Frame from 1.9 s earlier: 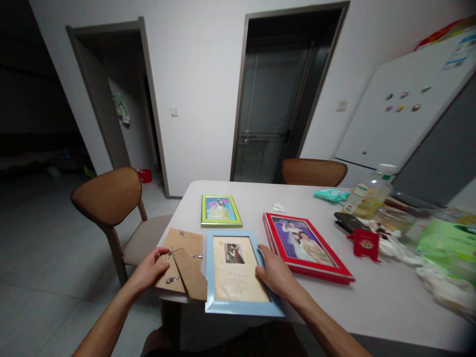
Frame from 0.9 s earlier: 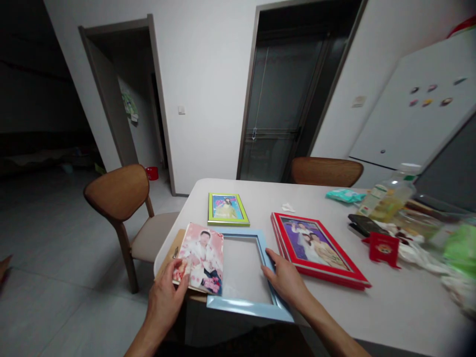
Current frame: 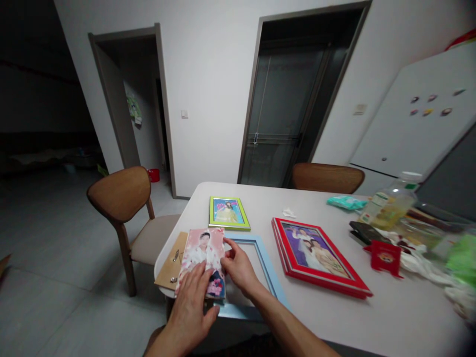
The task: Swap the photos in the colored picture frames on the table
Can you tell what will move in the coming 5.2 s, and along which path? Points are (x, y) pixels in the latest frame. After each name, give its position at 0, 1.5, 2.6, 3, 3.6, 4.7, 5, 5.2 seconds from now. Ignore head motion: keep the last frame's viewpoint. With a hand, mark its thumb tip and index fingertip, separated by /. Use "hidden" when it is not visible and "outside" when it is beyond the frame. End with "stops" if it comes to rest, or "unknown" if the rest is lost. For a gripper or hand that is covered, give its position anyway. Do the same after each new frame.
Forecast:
light blue picture frame: (245, 275) (245, 275) (245, 275) (245, 275) (245, 275) (232, 263) stops
larger brown backing board with stand: (176, 263) (176, 263) (176, 263) (176, 263) (174, 261) (232, 261) (232, 266) (233, 267)
larger cream paper insert: hidden (251, 266) (244, 270) (243, 272) (243, 271) hidden hidden hidden
left hand: (209, 302)/(213, 271) (232, 317)/(235, 288) (238, 324)/(240, 296) (223, 321)/(230, 297) (171, 290)/(174, 266) (234, 313)/(233, 291) (232, 317)/(229, 297) (232, 316)/(229, 298)
right hand: (223, 260)/(222, 238) (260, 250)/(256, 237) (248, 259)/(252, 247) (247, 257)/(246, 250) (184, 289)/(184, 266) (251, 288)/(239, 274) (246, 284)/(238, 273) (241, 290)/(232, 286)

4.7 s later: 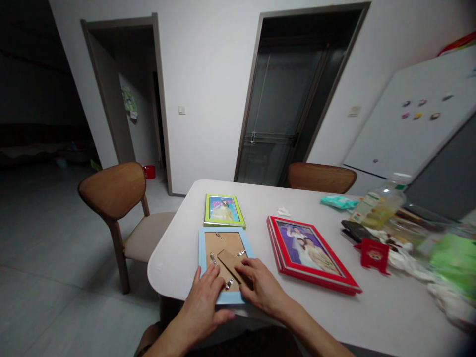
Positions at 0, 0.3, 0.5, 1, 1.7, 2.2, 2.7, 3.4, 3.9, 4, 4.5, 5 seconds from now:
left hand: (228, 311)/(227, 289) (225, 315)/(223, 296) (225, 315)/(223, 297) (224, 313)/(223, 295) (224, 314)/(223, 294) (223, 311)/(224, 292) (224, 313)/(223, 292) (223, 310)/(221, 296) (223, 312)/(223, 291) (224, 312)/(222, 295) (225, 311)/(221, 296) (222, 311)/(223, 292)
right hand: (245, 286)/(233, 272) (240, 282)/(232, 271) (235, 288)/(227, 284) (240, 278)/(233, 267) (247, 261)/(244, 265) (218, 266)/(214, 266) (215, 267)/(209, 267) (212, 274)/(209, 271) (214, 268)/(211, 270) (211, 270)/(211, 272) (210, 267)/(208, 271) (212, 263)/(210, 269)

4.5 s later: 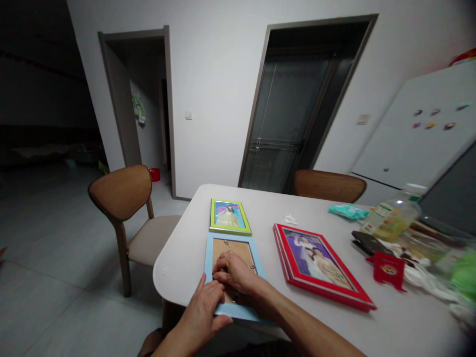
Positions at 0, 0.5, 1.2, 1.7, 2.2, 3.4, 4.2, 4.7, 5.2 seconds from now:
light blue picture frame: (236, 273) (235, 273) (236, 273) (236, 275) (233, 274) (303, 245) (320, 253) stops
pink portrait photo: hidden hidden hidden hidden hidden (303, 243) (316, 250) stops
lime green picture frame: (230, 216) (230, 216) (230, 216) (230, 216) (230, 216) (230, 216) (231, 214) (229, 252) (239, 263)
photo of woman in yellow dress: (229, 215) (229, 215) (229, 215) (229, 215) (229, 215) (229, 215) (231, 212) (229, 250) (239, 260)
left hand: (231, 321)/(227, 305) (228, 321)/(229, 300) (229, 320)/(226, 306) (228, 324)/(231, 298) (227, 326)/(232, 295) (295, 258)/(286, 252) (256, 240)/(249, 227) (238, 300)/(237, 274) (230, 302)/(239, 289)
right hand: (216, 274)/(214, 278) (218, 269)/(215, 276) (217, 273)/(214, 278) (228, 243)/(229, 248) (226, 242)/(227, 242) (329, 243)/(327, 233) (310, 245)/(303, 233) (267, 264)/(260, 248) (272, 255)/(271, 240)

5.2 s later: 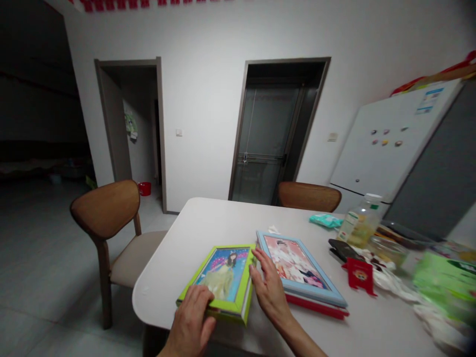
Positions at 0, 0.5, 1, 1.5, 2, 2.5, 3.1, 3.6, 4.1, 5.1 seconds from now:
lime green picture frame: (221, 278) (204, 267) (210, 276) (215, 279) stops
smaller brown backing board with stand: hidden (205, 263) (209, 273) (213, 276) (213, 275) (214, 276) (214, 273) (213, 275) stops
left hand: (207, 318)/(217, 303) (199, 287)/(190, 267) (188, 305)/(181, 281) (192, 318)/(194, 290) (194, 320)/(194, 308) stops
right hand: (250, 266)/(250, 252) (211, 286)/(214, 266) (221, 298)/(215, 282) (220, 302)/(212, 291) (209, 291)/(204, 288) (227, 276)/(221, 280) (203, 282)/(202, 280) (204, 270)/(202, 272) unknown

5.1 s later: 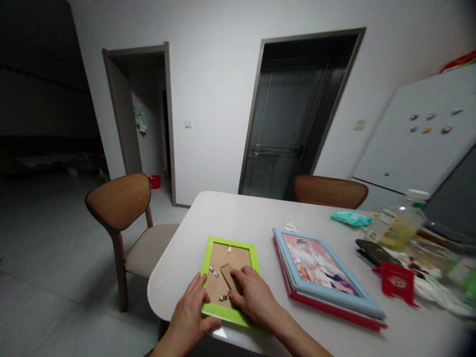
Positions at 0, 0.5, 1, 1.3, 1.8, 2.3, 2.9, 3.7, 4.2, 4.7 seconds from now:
left hand: (212, 319)/(210, 307) (215, 324)/(215, 286) (217, 325)/(214, 280) (218, 326)/(214, 281) (221, 326)/(218, 293) (220, 329)/(216, 288) (222, 329)/(217, 311) stops
right hand: (232, 290)/(231, 278) (241, 285)/(233, 270) (243, 289)/(235, 279) (241, 291)/(234, 280) (234, 287)/(231, 278) (238, 285)/(232, 277) (234, 259)/(233, 262) (227, 253)/(222, 252) (231, 251)/(226, 252) (229, 254)/(226, 251)

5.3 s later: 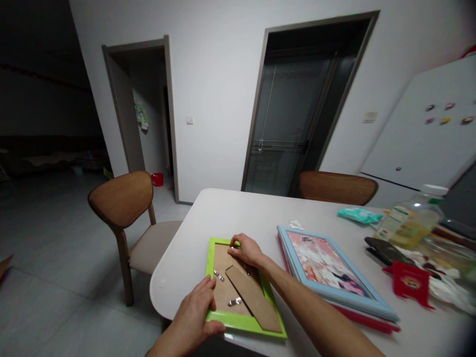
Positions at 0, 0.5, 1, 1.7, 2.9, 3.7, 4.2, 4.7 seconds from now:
lime green picture frame: (237, 282) (237, 283) (238, 283) (239, 285) (236, 286) (246, 291) (240, 277) (246, 280)
smaller brown backing board with stand: (236, 280) (235, 282) (237, 280) (237, 282) (234, 281) (237, 265) (183, 269) (182, 270)
left hand: (221, 332)/(217, 313) (219, 331)/(215, 313) (217, 330)/(213, 312) (219, 328)/(212, 310) (217, 331)/(216, 312) (228, 272)/(226, 264) (178, 267)/(179, 268) (195, 277)/(191, 254)
right hand: (232, 251)/(232, 245) (238, 248)/(235, 245) (248, 256)/(245, 259) (236, 252)/(233, 240) (238, 266)/(236, 259) (243, 272)/(240, 258) (263, 285)/(262, 269) (272, 283)/(271, 260)

